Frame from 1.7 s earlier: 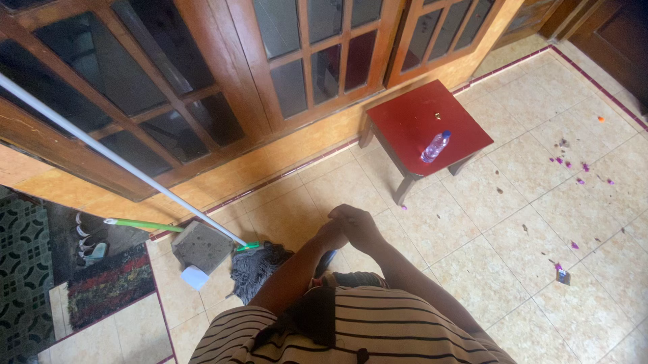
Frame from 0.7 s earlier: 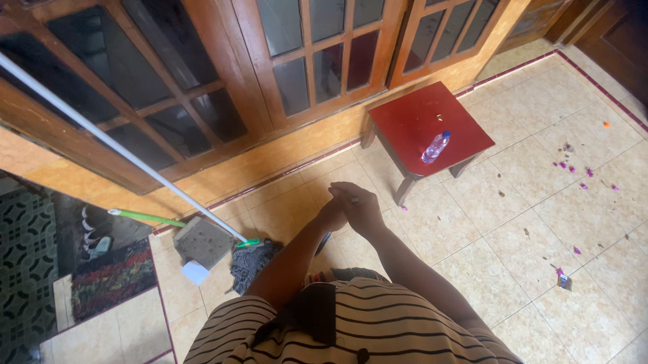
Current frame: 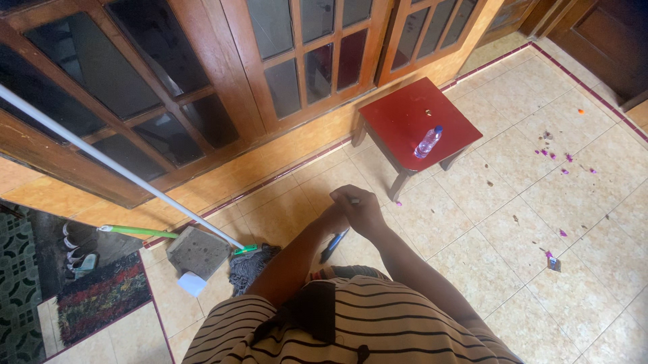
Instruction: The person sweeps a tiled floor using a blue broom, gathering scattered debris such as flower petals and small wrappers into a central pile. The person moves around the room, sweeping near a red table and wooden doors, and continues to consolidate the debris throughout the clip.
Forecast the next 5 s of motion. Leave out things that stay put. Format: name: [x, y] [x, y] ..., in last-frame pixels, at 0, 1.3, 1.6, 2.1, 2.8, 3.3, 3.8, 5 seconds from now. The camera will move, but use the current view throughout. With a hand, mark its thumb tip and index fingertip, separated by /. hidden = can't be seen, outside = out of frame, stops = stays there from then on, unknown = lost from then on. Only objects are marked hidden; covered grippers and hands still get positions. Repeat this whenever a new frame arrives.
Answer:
blue broom: [334, 244] [351, 218] [366, 221] [477, 215] [486, 181] [463, 148] [564, 138] [568, 92]
left hand: [361, 212]/[362, 204] [396, 232]/[394, 227] [407, 238]/[404, 237] [493, 245]/[493, 243] [494, 210]/[494, 210] [494, 180]/[491, 179] [556, 174]/[555, 175] [573, 134]/[569, 134]
right hand: [335, 196]/[334, 196] [441, 212]/[424, 219] [443, 221]/[433, 236] [537, 235]/[519, 246] [520, 179]/[509, 188] [543, 156]/[527, 169] [593, 144]/[580, 153] [630, 109]/[620, 121]

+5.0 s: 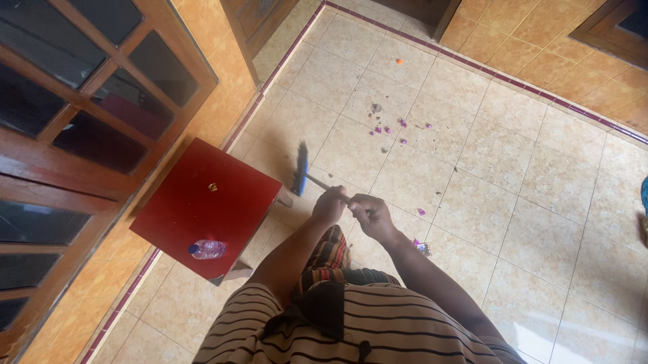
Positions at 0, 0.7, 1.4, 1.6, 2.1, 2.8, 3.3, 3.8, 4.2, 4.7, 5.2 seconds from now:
blue broom: [304, 174] [290, 100] [312, 59] [267, 64] [304, 53] [244, 82] [258, 22] [240, 39] outside [299, 14] outside
left hand: [346, 197]/[342, 199] [330, 125]/[328, 129] [325, 100]/[325, 98] [304, 96]/[302, 91] [321, 79]/[324, 76] [277, 82]/[272, 79] [288, 47]/[284, 46] [278, 44]/[274, 44] [290, 22]/[288, 21] [331, 36]/[330, 34] outside
right hand: [350, 204]/[354, 213] [338, 100]/[338, 114] [300, 67]/[303, 77] [303, 61]/[309, 74] [300, 63]/[298, 65] [276, 41]/[286, 44] [284, 5]/[284, 7] [270, 10]/[272, 17] [275, 5]/[278, 2] outside outside

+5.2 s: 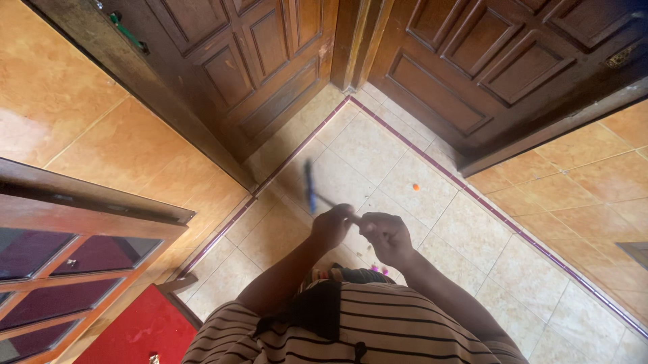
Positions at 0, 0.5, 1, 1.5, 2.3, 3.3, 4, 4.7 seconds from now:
blue broom: [312, 191] [355, 193] [284, 184] [333, 109] [316, 111] [379, 79] [421, 60] [412, 107]
left hand: [352, 221]/[350, 213] [375, 215]/[373, 213] [338, 189]/[336, 191] [351, 137]/[350, 138] [356, 126]/[355, 123] [406, 114]/[405, 115] [442, 100]/[442, 96] [426, 142]/[424, 142]
right hand: [365, 223]/[365, 237] [362, 209]/[363, 213] [369, 174]/[367, 187] [348, 130]/[355, 140] [364, 103]/[364, 113] [452, 86]/[448, 96] [509, 74]/[487, 88] [445, 122]/[447, 128]

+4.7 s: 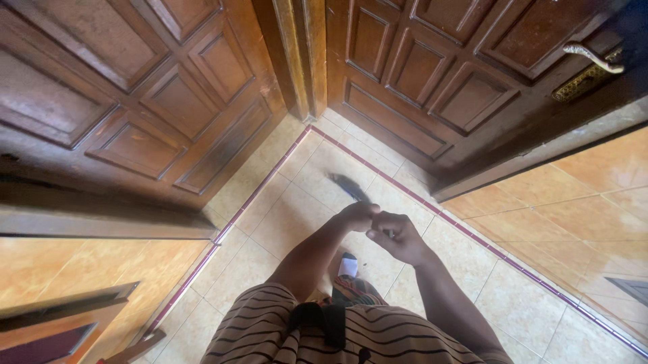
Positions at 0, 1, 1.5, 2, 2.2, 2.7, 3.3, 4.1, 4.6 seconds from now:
blue broom: [351, 189] [334, 237] [325, 265] [400, 234] [391, 263] [417, 243] [458, 255] [438, 315] outside
small orange cap: [389, 216] [389, 216] [389, 216] [393, 249] [396, 280] [299, 341] stops
left hand: [377, 217]/[376, 214] [356, 259]/[356, 259] [388, 259]/[382, 259] [424, 252]/[421, 250] [444, 261]/[439, 258] [448, 256]/[441, 255] [476, 274]/[470, 272] [462, 320]/[458, 322] [482, 350]/[469, 351]
right hand: [371, 227]/[376, 232] [349, 288]/[346, 293] [421, 271]/[410, 285] [433, 267]/[434, 275] [501, 267]/[486, 279] [483, 274]/[473, 281] [502, 299]/[494, 302] outside outside

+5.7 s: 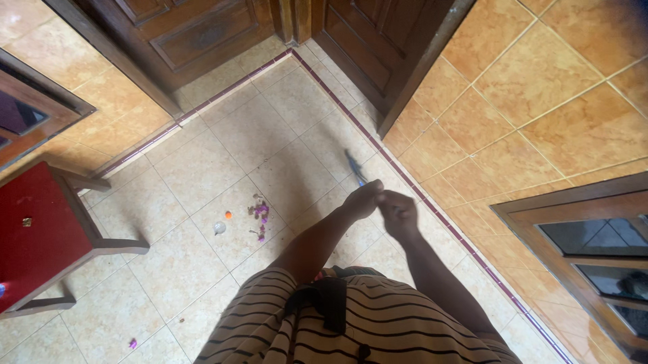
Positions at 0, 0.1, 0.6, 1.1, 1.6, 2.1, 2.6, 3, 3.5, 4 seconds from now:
blue broom: [356, 170] [358, 178] [342, 220] [359, 237] [383, 228] [321, 277] [385, 271] [332, 331] [418, 289] [378, 352]
left hand: [385, 194]/[377, 194] [381, 200]/[375, 202] [404, 219]/[402, 220] [392, 240]/[391, 240] [414, 241]/[408, 242] [369, 261]/[370, 259] [388, 285]/[386, 281] [382, 307]/[375, 304] [432, 306]/[424, 304] [445, 312]/[440, 309]
right hand: [381, 196]/[376, 206] [376, 202]/[375, 213] [455, 218]/[446, 239] [406, 237]/[400, 239] [434, 264]/[428, 272] [394, 258]/[390, 269] [372, 325]/[372, 322] [411, 314]/[403, 321] [439, 349]/[436, 348] [518, 331]/[505, 344]

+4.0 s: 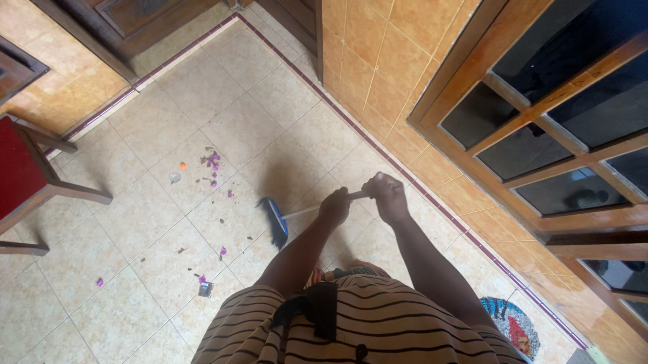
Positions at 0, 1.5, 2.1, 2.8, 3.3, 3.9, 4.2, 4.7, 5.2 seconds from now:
blue broom: [277, 219] [369, 194] [353, 213] [286, 302] [346, 295] [408, 310] [441, 320] [452, 345] [458, 344]
left hand: [351, 198]/[347, 196] [390, 211]/[387, 209] [409, 218]/[400, 218] [348, 274]/[345, 274] [366, 295]/[366, 285] [427, 308]/[426, 308] [436, 327]/[432, 325] [487, 345]/[482, 343] [470, 351]/[467, 344]
right hand: [380, 174]/[373, 190] [385, 209]/[379, 210] [440, 221]/[424, 230] [423, 297]/[408, 309] [371, 314]/[364, 304] outside outside outside outside

